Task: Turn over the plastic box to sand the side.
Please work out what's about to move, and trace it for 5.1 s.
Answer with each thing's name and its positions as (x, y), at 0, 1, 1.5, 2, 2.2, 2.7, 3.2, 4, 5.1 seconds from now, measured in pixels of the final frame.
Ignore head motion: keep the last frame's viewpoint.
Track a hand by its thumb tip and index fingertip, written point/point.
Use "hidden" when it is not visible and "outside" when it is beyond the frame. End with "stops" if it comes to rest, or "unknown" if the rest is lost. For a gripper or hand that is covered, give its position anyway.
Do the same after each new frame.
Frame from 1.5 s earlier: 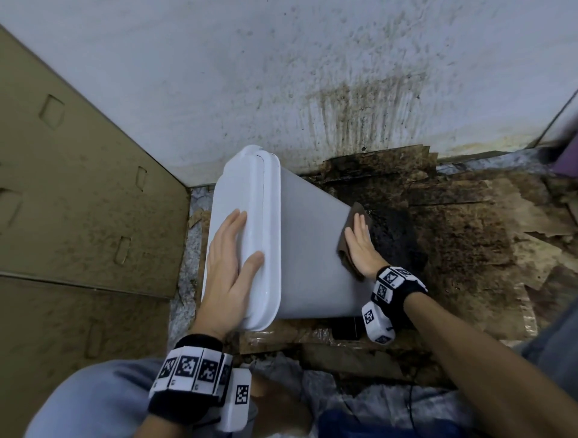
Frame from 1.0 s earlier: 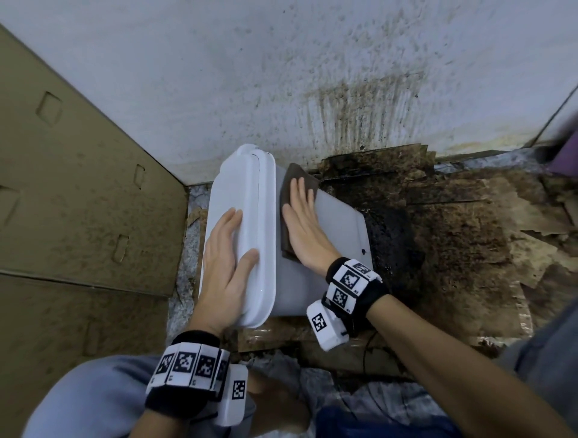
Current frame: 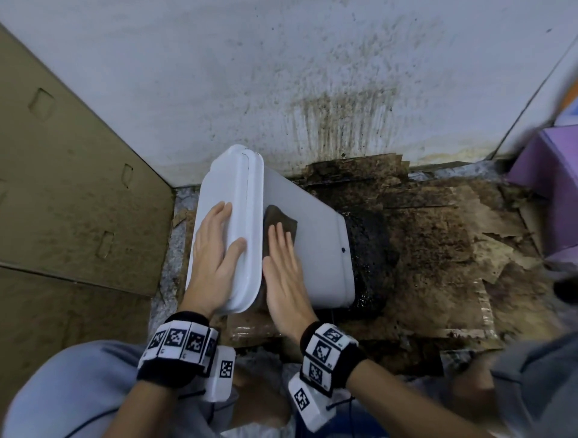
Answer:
brown sandpaper sheet: (276, 237) (333, 282) (305, 263) (323, 270) (335, 284) (312, 263) (301, 262) (277, 238) (282, 240)
right hand: (269, 257)/(274, 226) (333, 281)/(339, 262) (301, 272)/(307, 245) (320, 282)/(324, 256) (332, 282)/(341, 263) (307, 272)/(313, 251) (298, 274)/(302, 247) (268, 261)/(270, 232) (276, 253)/(279, 226)

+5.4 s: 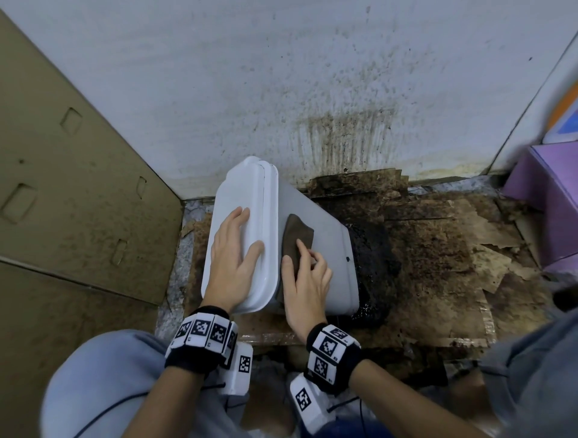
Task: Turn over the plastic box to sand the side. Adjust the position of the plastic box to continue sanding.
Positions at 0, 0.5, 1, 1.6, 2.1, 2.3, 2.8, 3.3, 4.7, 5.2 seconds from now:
white lidded plastic box: (275, 239) (276, 239) (290, 236) (332, 245) (336, 245) (337, 245) (331, 241) (325, 238) (343, 238) (342, 240)
brown sandpaper sheet: (294, 242) (300, 231) (330, 212) (380, 215) (389, 221) (395, 235) (386, 213) (388, 163) (435, 184) (430, 177)
left hand: (257, 241)/(248, 212) (265, 238)/(255, 209) (309, 224)/(303, 203) (302, 230)/(277, 218) (326, 236)/(295, 225) (323, 232)/(301, 214) (308, 224)/(276, 193) (298, 248)/(260, 235) (291, 235)/(255, 228) (281, 229)/(255, 217)
right hand: (288, 258)/(297, 239) (305, 230)/(299, 213) (322, 233)/(326, 203) (356, 238)/(384, 201) (349, 242)/(390, 204) (347, 249)/(401, 218) (345, 230)/(387, 206) (359, 170)/(391, 155) (412, 179)/(442, 176) (412, 175)/(424, 166)

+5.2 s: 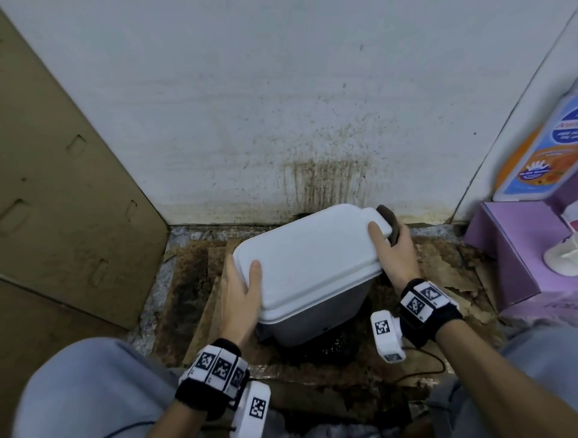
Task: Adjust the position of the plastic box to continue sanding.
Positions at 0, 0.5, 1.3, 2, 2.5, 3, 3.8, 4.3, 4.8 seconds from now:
white lidded plastic box: (312, 273) (316, 275) (319, 275) (312, 276) (310, 273) (261, 272) (251, 269) (246, 265) (247, 266)
brown sandpaper sheet: (388, 223) (404, 246) (297, 248) (370, 232) (380, 241) (314, 233) (275, 233) (319, 265) (267, 232)
left hand: (257, 259)/(235, 247) (248, 240)/(236, 228) (244, 254)/(228, 238) (258, 254)/(249, 231) (246, 252)/(240, 230) (258, 226)/(256, 205) (233, 222)/(230, 200) (226, 220)/(224, 199) (222, 221)/(221, 200)
right hand: (372, 220)/(385, 213) (402, 246)/(410, 246) (274, 270)/(290, 244) (362, 240)/(372, 216) (384, 228)/(385, 223) (319, 227)/(311, 214) (280, 254)/(280, 231) (319, 269)/(321, 256) (269, 253)/(268, 227)

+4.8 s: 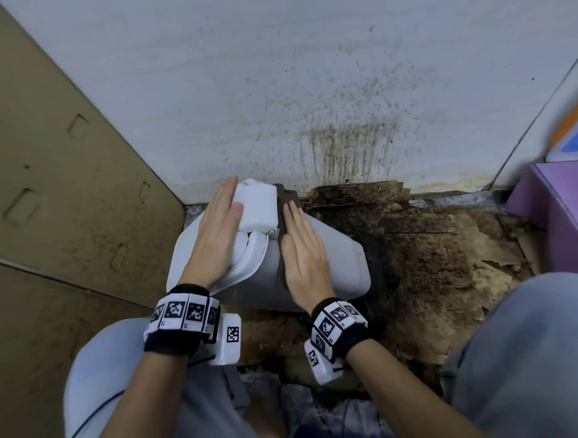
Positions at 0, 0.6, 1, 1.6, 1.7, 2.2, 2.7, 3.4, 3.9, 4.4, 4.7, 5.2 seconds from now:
brown sandpaper sheet: (287, 212) (348, 248) (293, 218) (350, 252) (349, 251) (284, 215) (342, 247) (279, 219) (345, 247) (281, 214) (309, 234) (342, 248)
left hand: (237, 203)/(233, 178) (235, 201)/(233, 177) (238, 201)/(235, 176) (232, 203)/(231, 179) (231, 203)/(230, 178) (230, 204)/(230, 179) (231, 205)/(230, 180) (228, 206)/(228, 181) (232, 207)/(233, 181) (228, 206)/(228, 182) stops
right hand: (290, 235)/(288, 207) (349, 254)/(351, 237) (296, 234)/(298, 207) (348, 256)/(352, 240) (348, 256)/(351, 240) (281, 235)/(284, 208) (341, 252)/(345, 234) (282, 232)/(282, 205) (346, 247)/(350, 231) (279, 233)/(282, 204) (312, 246)/(312, 223) (339, 253)/(344, 236)

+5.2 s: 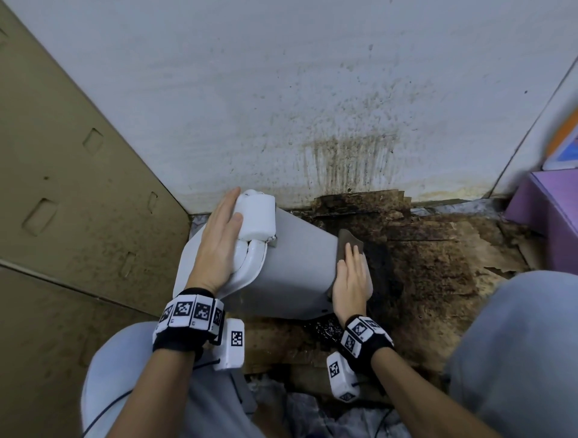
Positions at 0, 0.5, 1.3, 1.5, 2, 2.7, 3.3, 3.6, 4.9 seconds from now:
white lidded plastic box: (269, 259) (269, 260) (271, 259) (271, 261) (271, 259) (267, 263) (270, 264) (282, 266) (336, 269)
brown sandpaper sheet: (346, 255) (289, 230) (298, 228) (284, 226) (344, 252) (291, 233) (285, 212) (328, 213) (431, 240)
left hand: (236, 215)/(236, 191) (236, 215)/(234, 192) (237, 216)/(237, 192) (237, 216)/(236, 193) (239, 216)/(237, 192) (242, 216)/(241, 191) (263, 214)/(258, 187) (283, 208)/(276, 179) (263, 229)/(250, 217)
right hand: (343, 259)/(348, 243) (293, 240)/(295, 213) (301, 239)/(302, 215) (286, 241)/(288, 213) (335, 256)/(346, 240) (303, 236)/(298, 215) (287, 203)/(288, 182) (328, 207)/(331, 183) (426, 238)/(435, 225)

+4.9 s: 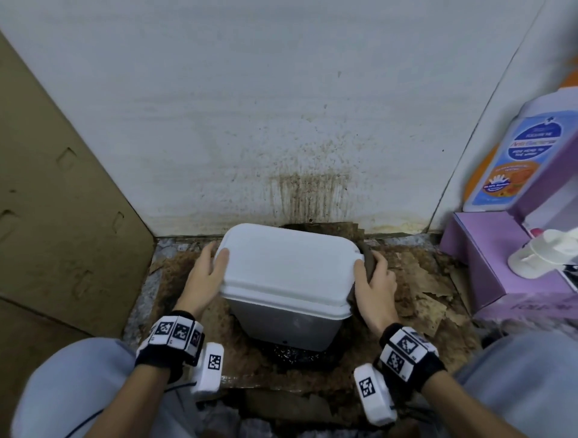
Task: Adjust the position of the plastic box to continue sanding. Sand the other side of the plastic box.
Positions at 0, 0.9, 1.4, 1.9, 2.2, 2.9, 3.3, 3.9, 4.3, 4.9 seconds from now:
brown sandpaper sheet: (366, 260) (332, 245) (336, 251) (342, 275) (337, 271) (337, 267) (340, 276) (337, 269) (333, 258) (329, 254)
left hand: (225, 247)/(215, 238) (244, 279)/(211, 284) (265, 283)/(219, 276) (263, 261)/(232, 243) (261, 263)/(232, 252) (286, 278)/(247, 259) (282, 271)/(255, 246) (276, 273)/(254, 247) stops
right hand: (360, 258)/(370, 249) (330, 246)/(329, 233) (319, 259)/(325, 244) (320, 276)/(340, 263) (317, 271)/(336, 257) (310, 269)/(325, 253) (318, 280)/(344, 266) (333, 283)/(341, 262) (334, 272)/(334, 252) (333, 252)/(332, 237)

